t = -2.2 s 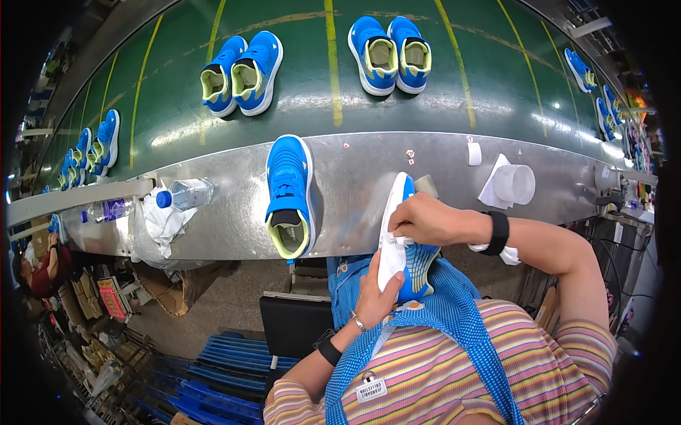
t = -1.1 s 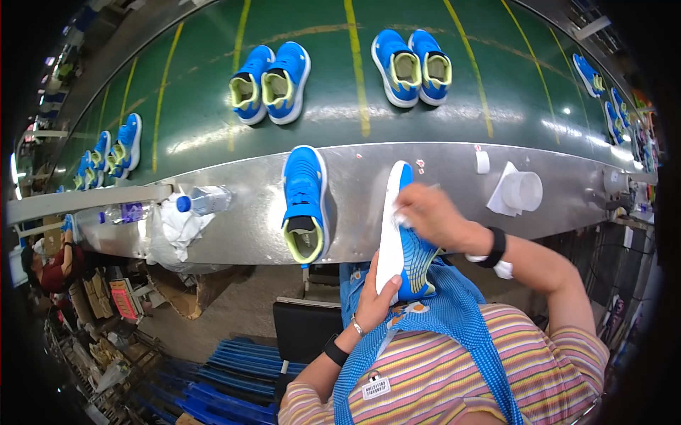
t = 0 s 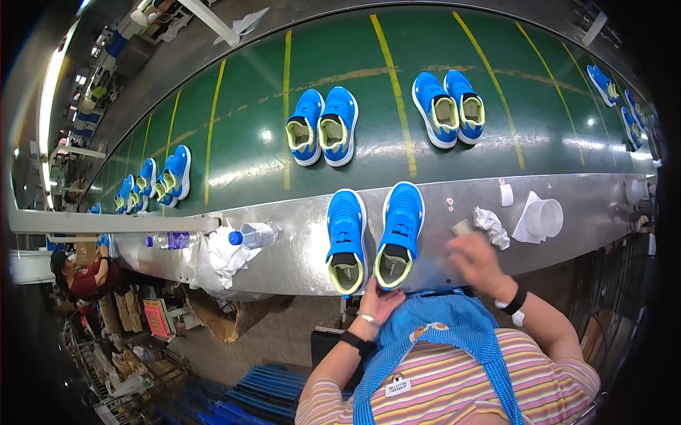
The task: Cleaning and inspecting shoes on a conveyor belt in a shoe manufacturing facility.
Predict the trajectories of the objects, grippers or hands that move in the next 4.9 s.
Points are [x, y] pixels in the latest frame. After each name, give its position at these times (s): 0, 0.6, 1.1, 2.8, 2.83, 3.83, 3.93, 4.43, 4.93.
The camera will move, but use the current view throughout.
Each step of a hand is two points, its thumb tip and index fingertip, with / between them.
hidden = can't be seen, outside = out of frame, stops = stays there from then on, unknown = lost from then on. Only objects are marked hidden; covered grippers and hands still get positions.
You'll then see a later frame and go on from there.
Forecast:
blue sneaker with white sole: [399, 235] [400, 212] [580, 100] [592, 106] stops
blue sneaker with white sole: [346, 240] [352, 228] [543, 108] [578, 99] stops
blue sneaker with white sole: [435, 108] [435, 108] [435, 108] [346, 240] [347, 239] [357, 229] [357, 228] [341, 235] [340, 239]
blue sneaker with white sole: [465, 106] [465, 106] [465, 106] [383, 228] [386, 227] [406, 224] [406, 223] [408, 229] [404, 233]
left hand: [375, 277]/[388, 278] [341, 260]/[342, 259] [425, 178]/[422, 165] [346, 269]/[337, 255] [345, 270]/[340, 255] [340, 244]/[350, 241] [339, 244]/[350, 240] [332, 256]/[330, 242] [331, 261]/[330, 242]
right hand: [456, 259]/[452, 245] [374, 290]/[369, 271] [559, 150]/[555, 131] [393, 255]/[403, 224] [399, 253]/[404, 225] [421, 247]/[411, 239] [420, 247]/[410, 239] [420, 250]/[416, 227] [417, 254]/[409, 234]

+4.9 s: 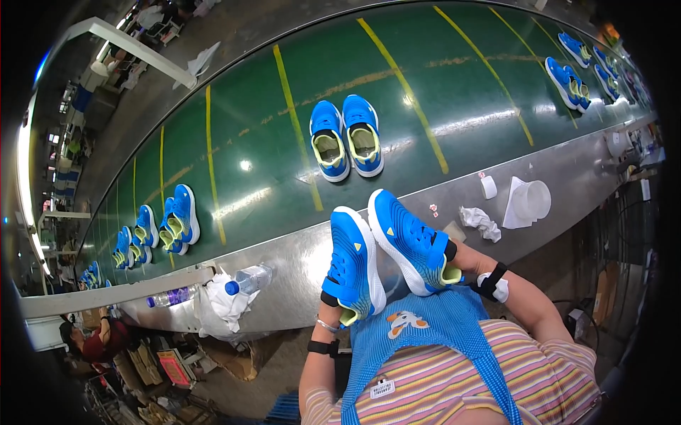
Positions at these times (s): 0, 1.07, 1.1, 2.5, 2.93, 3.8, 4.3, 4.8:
blue sneaker with white sole: [354, 263] [347, 266] [347, 267] [317, 269] [314, 269] [315, 270] [306, 281] [298, 284]
blue sneaker with white sole: [412, 242] [383, 244] [383, 245] [349, 247] [352, 246] [356, 234] [318, 258] [326, 258]
left hand: [350, 286]/[345, 268] [330, 283]/[322, 270] [328, 281]/[321, 269] [322, 277]/[301, 268] [297, 272]/[306, 267] [302, 284]/[301, 276] [311, 300]/[294, 281] [301, 294]/[292, 281]
right hand: [433, 263]/[420, 246] [402, 250]/[402, 228] [400, 250]/[399, 229] [371, 259]/[373, 231] [379, 248]/[379, 230] [373, 252]/[391, 222] [361, 294]/[350, 269] [331, 306]/[329, 299]

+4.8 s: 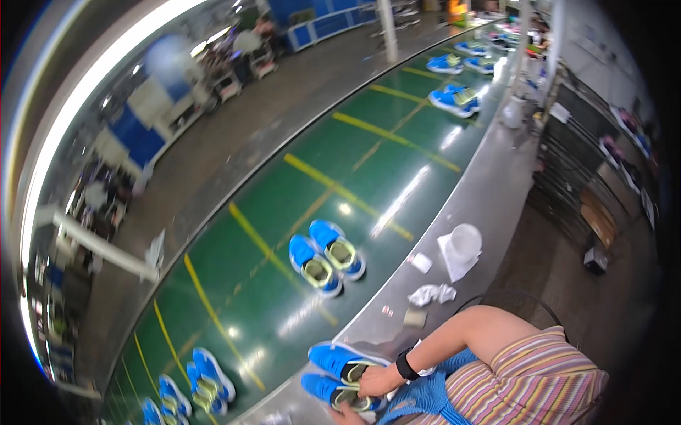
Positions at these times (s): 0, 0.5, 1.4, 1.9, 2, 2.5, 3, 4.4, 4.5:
blue sneaker with white sole: [337, 393] [383, 180] [344, 157] stops
blue sneaker with white sole: [349, 363] [412, 160] [368, 149] stops
blue sneaker with white sole: [315, 266] [315, 266] [311, 345] [332, 377] [333, 374] [346, 369] [343, 375] [340, 390] [341, 389]
blue sneaker with white sole: [338, 250] [338, 250] [344, 326] [358, 356] [359, 354] [370, 348] [371, 353] [363, 356] [363, 355]
left hand: [344, 402]/[330, 397] [357, 321]/[347, 309] [372, 370]/[362, 360] [344, 403]/[333, 398] [348, 394]/[338, 388] [350, 386]/[357, 377] [343, 386]/[342, 374] [319, 406]/[317, 398] [310, 406]/[319, 397]
right hand: [373, 396]/[369, 393] [415, 195]/[400, 185] [398, 278]/[384, 269] [382, 369]/[376, 344] [380, 363]/[369, 341] [384, 348]/[376, 350] [378, 354]/[370, 349] [371, 334]/[367, 330] [373, 329]/[369, 331]

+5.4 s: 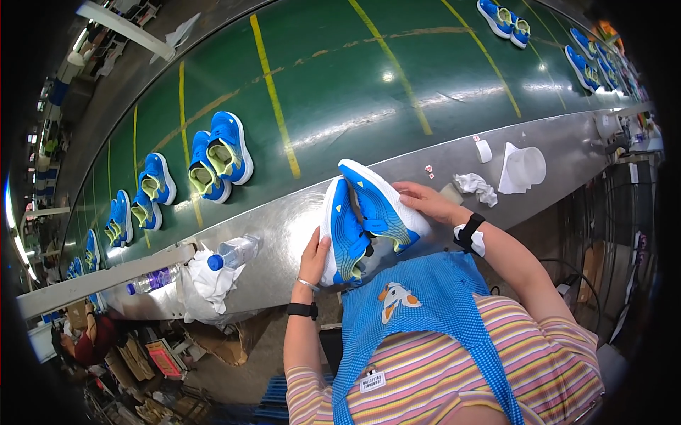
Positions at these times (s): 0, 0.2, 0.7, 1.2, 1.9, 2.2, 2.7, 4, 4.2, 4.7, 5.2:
blue sneaker with white sole: [344, 232] [341, 232] [321, 236] [322, 236] [328, 226] [323, 225] [322, 216] [317, 215] [322, 221] [359, 172] [468, 38]
blue sneaker with white sole: [383, 205] [383, 205] [387, 202] [386, 203] [381, 213] [383, 210] [396, 190] [359, 202] [363, 205] [405, 154] [496, 39]
blue sneaker with white sole: [208, 167] [208, 167] [208, 167] [208, 167] [208, 167] [208, 167] [208, 167] [208, 167] [208, 167] [208, 167] [225, 146]
blue sneaker with white sole: [230, 149] [230, 149] [230, 149] [230, 149] [230, 149] [230, 149] [230, 149] [230, 149] [230, 149] [230, 149] [259, 130]
left hand: [326, 236]/[324, 225] [324, 235]/[321, 224] [299, 242]/[309, 235] [306, 247]/[287, 241] [332, 266]/[309, 256] [356, 262]/[344, 256] [292, 244]/[315, 224] [344, 264]/[330, 250] [355, 273]/[346, 257] [297, 219]/[283, 201] [273, 183]/[258, 171]
right hand: [402, 194]/[392, 188] [398, 199]/[389, 187] [399, 192]/[393, 185] [403, 190]/[392, 185] [393, 217]/[396, 201] [393, 231]/[403, 202] [389, 202]/[378, 198] [384, 222]/[383, 197] [377, 270]/[353, 248] [414, 192]/[400, 180] [496, 72]/[487, 48]

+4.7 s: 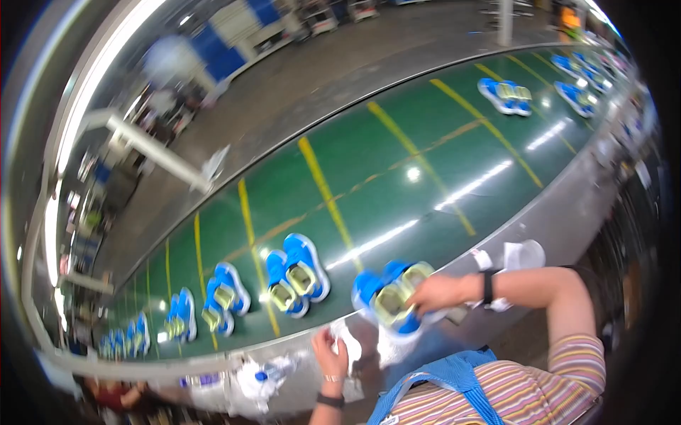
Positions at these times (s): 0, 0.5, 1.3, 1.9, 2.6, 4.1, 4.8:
blue sneaker with white sole: [383, 303] [457, 153] [421, 193] stops
blue sneaker with white sole: [415, 286] [480, 147] [448, 192] stops
blue sneaker with white sole: [285, 284] [281, 286] [342, 356] [351, 354] [338, 362] [329, 359] [322, 355]
blue sneaker with white sole: [305, 268] [306, 273] [379, 342] [380, 343] [379, 348] [358, 347] [354, 344]
left hand: [340, 340]/[329, 328] [320, 311]/[308, 302] [377, 387]/[364, 372] [357, 384]/[343, 358] [344, 383]/[316, 361] [325, 377]/[332, 368] [339, 381]/[303, 368]
right hand: [421, 315]/[412, 307] [486, 181]/[475, 161] [420, 334]/[420, 313] [398, 374]/[392, 340] [402, 363]/[401, 325] [380, 351]/[371, 349] [375, 369]/[378, 335]

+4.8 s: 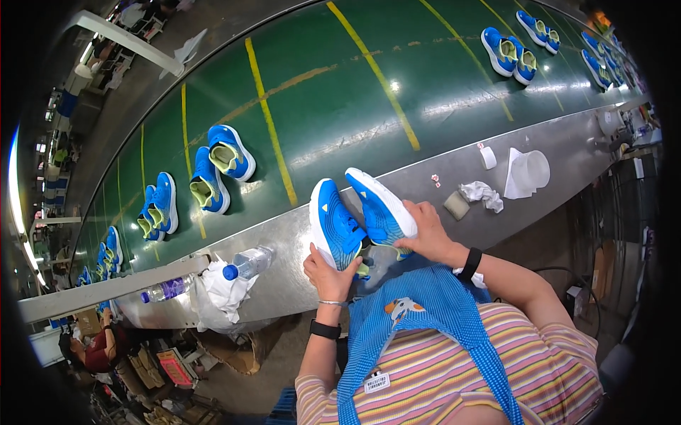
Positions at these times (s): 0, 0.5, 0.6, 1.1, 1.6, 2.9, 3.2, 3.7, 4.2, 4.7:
blue sneaker with white sole: [336, 226] [341, 231] [341, 232] [326, 235] [323, 232] [317, 239] [316, 238] [319, 235] [314, 214] [329, 228]
blue sneaker with white sole: [381, 209] [386, 213] [387, 212] [391, 211] [373, 205] [356, 204] [354, 203] [365, 201] [365, 208] [374, 206]
left hand: [352, 262]/[310, 245] [324, 264]/[310, 257] [329, 264]/[318, 258] [340, 272]/[323, 261] [345, 273]/[301, 254] [341, 283]/[293, 264] [339, 281]/[292, 262] [301, 276]/[298, 262] [318, 257]/[320, 253] [333, 261]/[323, 244]
right hand: [399, 244]/[407, 202] [412, 223]/[416, 202] [410, 227]/[412, 206] [410, 247]/[408, 215] [400, 256]/[410, 200] [384, 209]/[373, 224] [381, 210]/[371, 225] [381, 216]/[375, 209] [358, 261]/[362, 241] [365, 268]/[351, 260]

